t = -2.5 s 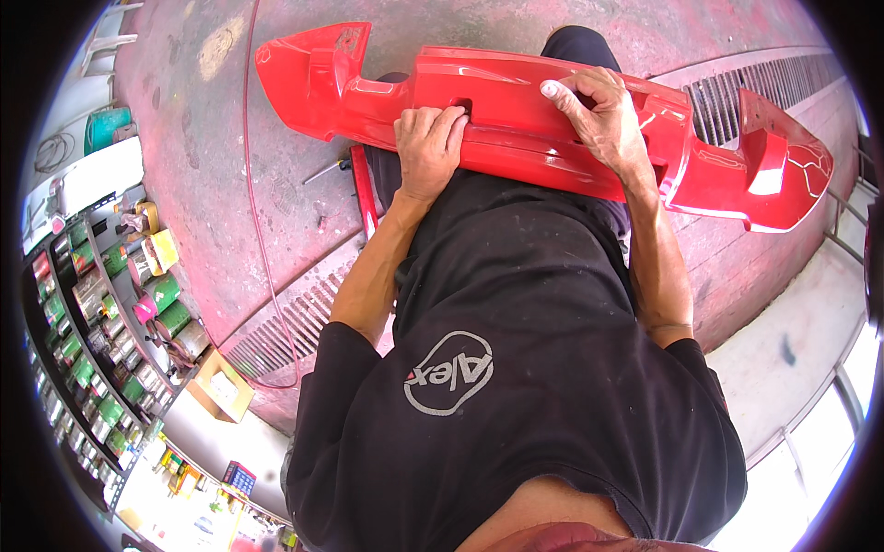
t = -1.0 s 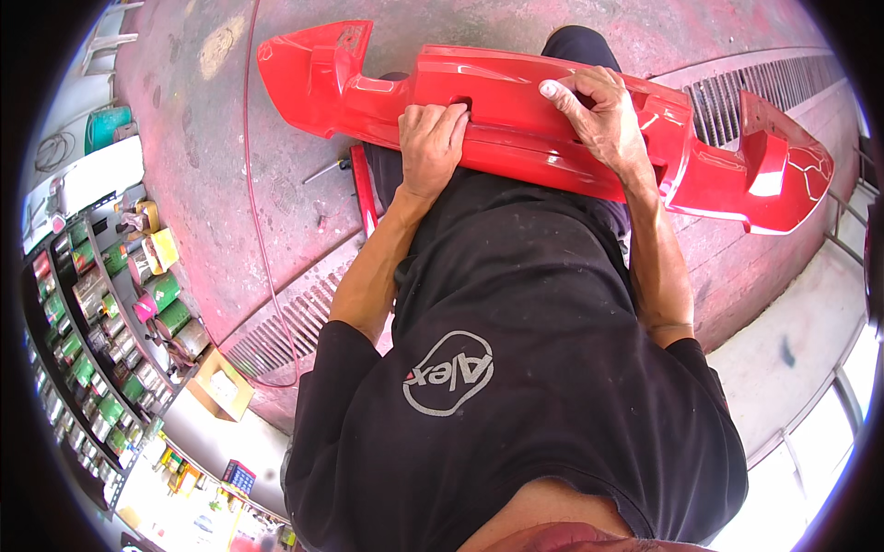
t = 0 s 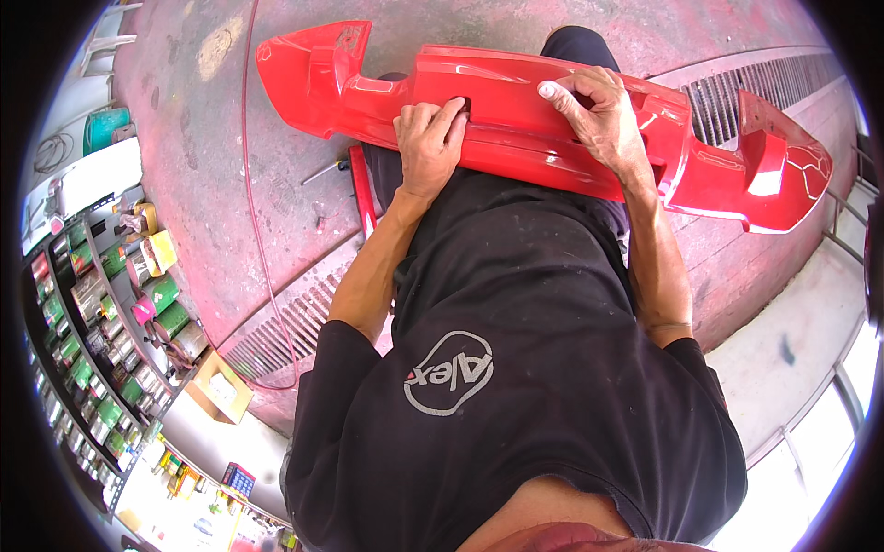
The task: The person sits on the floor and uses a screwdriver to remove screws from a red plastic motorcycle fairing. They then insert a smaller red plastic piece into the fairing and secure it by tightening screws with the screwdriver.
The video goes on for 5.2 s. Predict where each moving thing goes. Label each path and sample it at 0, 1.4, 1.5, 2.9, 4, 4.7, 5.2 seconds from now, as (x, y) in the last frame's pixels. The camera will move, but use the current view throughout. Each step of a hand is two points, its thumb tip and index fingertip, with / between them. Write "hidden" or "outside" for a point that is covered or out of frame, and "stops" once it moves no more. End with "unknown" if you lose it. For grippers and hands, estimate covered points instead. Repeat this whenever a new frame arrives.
left hand: (463, 119)/(463, 104) (463, 118)/(462, 106) (461, 118)/(462, 105) (464, 118)/(462, 107) (463, 122)/(462, 104) (459, 121)/(466, 105) (456, 91)/(433, 64)
right hand: (538, 95)/(554, 93) (537, 97)/(552, 94) (537, 98)/(552, 93) (538, 97)/(552, 94) (538, 99)/(551, 94) (554, 92)/(551, 84) (558, 94)/(549, 83)

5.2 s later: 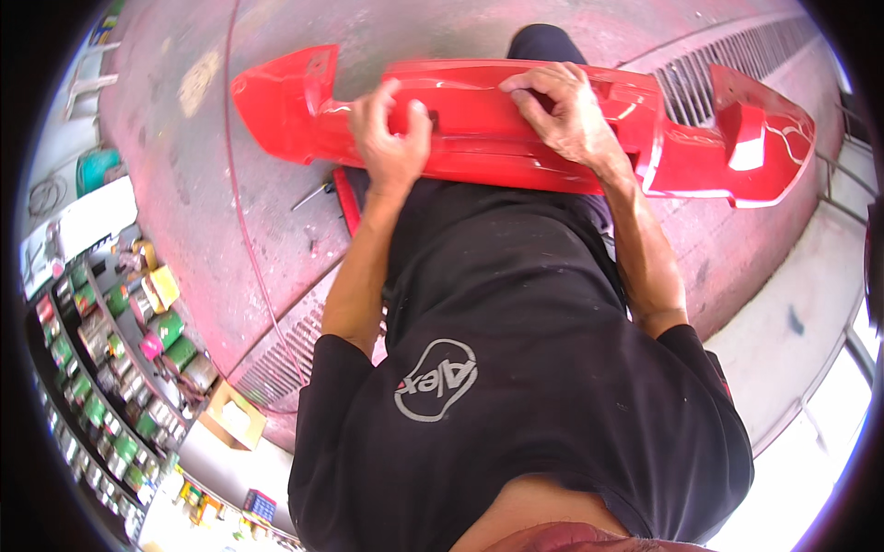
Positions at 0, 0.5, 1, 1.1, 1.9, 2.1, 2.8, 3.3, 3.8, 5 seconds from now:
red plastic motorcycle fairing: (490, 124) (529, 136) (532, 134) (532, 133) (535, 150) (541, 146) (526, 152) (522, 149) (519, 150) (518, 133)
yellow and black screwdriver: (325, 188) (325, 188) (325, 188) (325, 188) (325, 188) (325, 188) (315, 200) (307, 209) (292, 225) (561, 190)
small metal screw: hidden hidden (616, 126) (614, 124) hidden hidden hidden hidden hidden (602, 68)
left hand: (423, 104)/(397, 81) (436, 90)/(408, 79) (429, 104)/(398, 93) (428, 103)/(397, 94) (397, 121)/(368, 109) (308, 221)/(294, 220) (319, 189)/(317, 192) (303, 197)/(296, 213) (273, 229)/(274, 229) (592, 157)/(594, 130)
right hand: (521, 95)/(511, 84) (645, 103)/(644, 93) (616, 138)/(623, 131) (614, 135)/(622, 128) (600, 77)/(603, 73) (607, 85)/(607, 76) (607, 91)/(597, 81) (606, 93)/(595, 82) (604, 92)/(595, 79) (615, 71)/(593, 53)

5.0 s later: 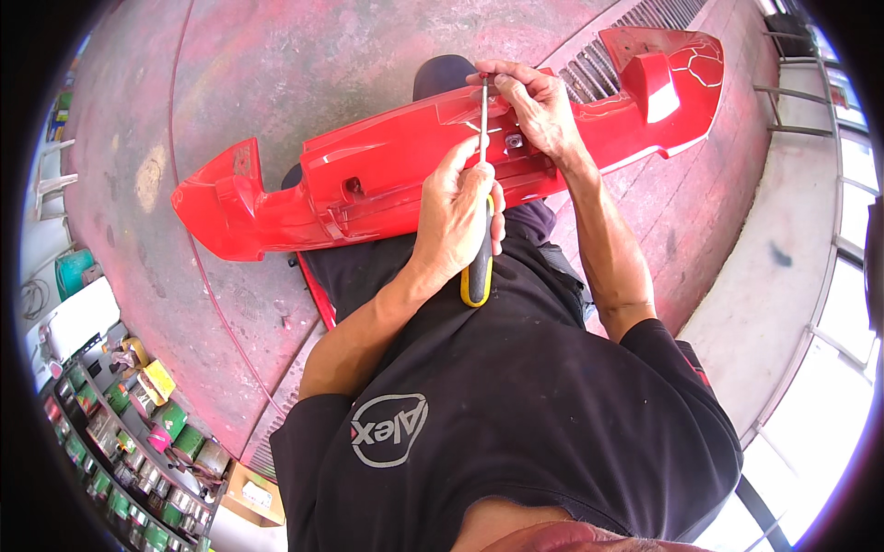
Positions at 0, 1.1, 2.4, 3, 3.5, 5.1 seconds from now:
red plastic motorcycle fairing: (425, 163) (422, 163) (426, 140) (423, 132) (422, 136) (420, 105)
yellow and black screwdriver: (481, 204) (482, 204) (520, 241) (510, 224) (499, 196) (399, 206)
left hand: (489, 163)/(491, 137) (483, 108)/(489, 84) (507, 158)/(491, 144) (507, 143)/(508, 151) (505, 209)/(479, 170) (398, 232)/(405, 195)
right hand: (498, 75)/(476, 65) (504, 90)/(477, 74) (502, 74)/(478, 55) (499, 84)/(469, 78) (478, 80)/(457, 75) (500, 138)/(491, 102)

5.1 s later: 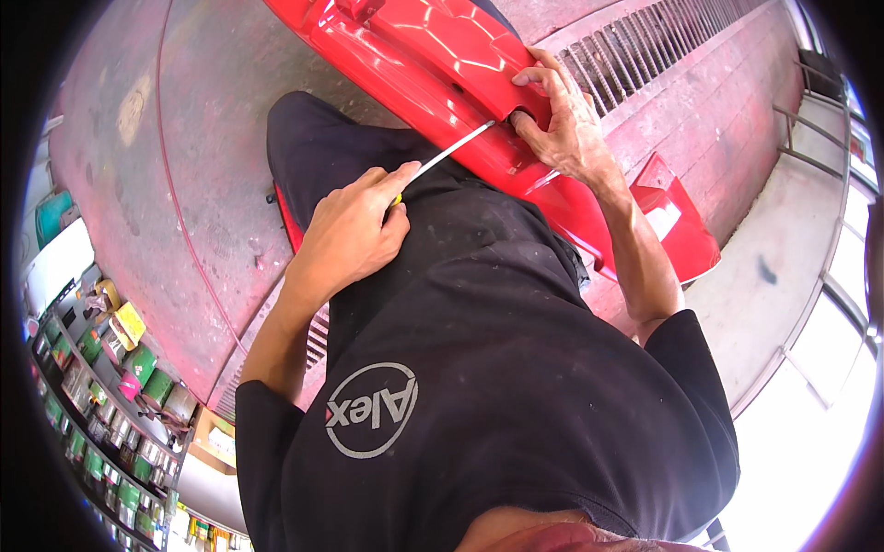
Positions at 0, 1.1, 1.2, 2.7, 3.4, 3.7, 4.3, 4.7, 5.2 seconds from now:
yellow and black screwdriver: (405, 186) (419, 181) (418, 181) (420, 176) (407, 165) (414, 168) (425, 177) (424, 178) (420, 187)
left hand: (396, 207)/(409, 165) (408, 206)/(421, 163) (409, 206)/(423, 163) (404, 205)/(421, 161) (399, 197)/(420, 146) (404, 195)/(424, 155) (417, 191)/(436, 156) (414, 194)/(434, 158) (431, 198)/(445, 188)
right hand: (521, 119)/(519, 80) (518, 118)/(520, 76) (518, 117)/(520, 76) (518, 120)/(515, 82) (513, 122)/(511, 85) (514, 120)/(509, 85) (526, 119)/(504, 105) (527, 123)/(505, 115) (526, 120)/(503, 114)

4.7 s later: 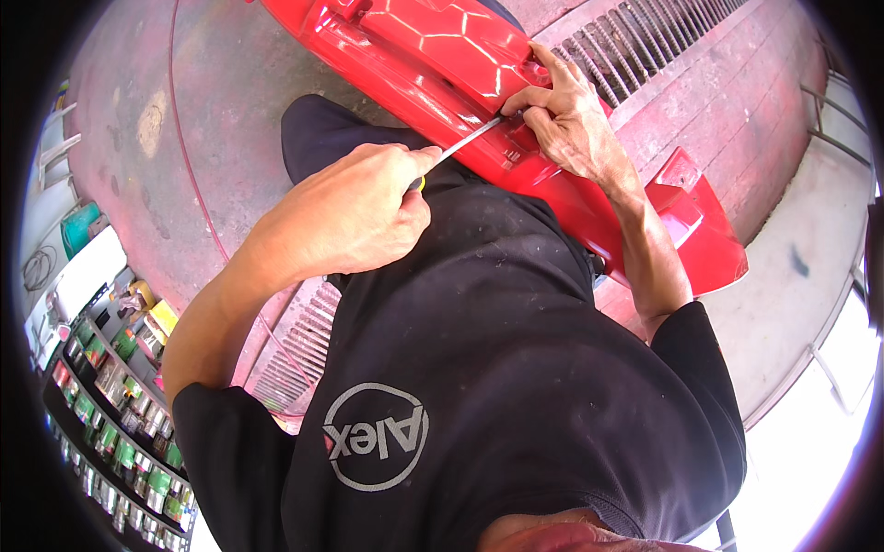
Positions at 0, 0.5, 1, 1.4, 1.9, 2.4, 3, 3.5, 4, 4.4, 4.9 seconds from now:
yellow and black screwdriver: (420, 177) (417, 186) (431, 189) (420, 183) (426, 172) (453, 173) (415, 194) (414, 178) (440, 171) (439, 181) (436, 181)
left hand: (409, 193)/(432, 155) (426, 196)/(445, 184) (419, 218)/(440, 162) (366, 201)/(399, 181) (380, 250)/(367, 208) (349, 246)/(323, 151) (374, 246)/(366, 203) (363, 232)/(337, 203) (385, 233)/(342, 168) (401, 233)/(341, 174) (395, 225)/(357, 197)
right hand: (532, 110)/(509, 104) (531, 107)/(507, 102) (506, 131)/(501, 107) (502, 130)/(502, 106) (496, 136)/(506, 70) (490, 139)/(503, 70) (486, 140)/(502, 69) (484, 141)/(470, 90) (485, 139)/(479, 119) (485, 144)/(477, 124) (486, 146)/(470, 120)

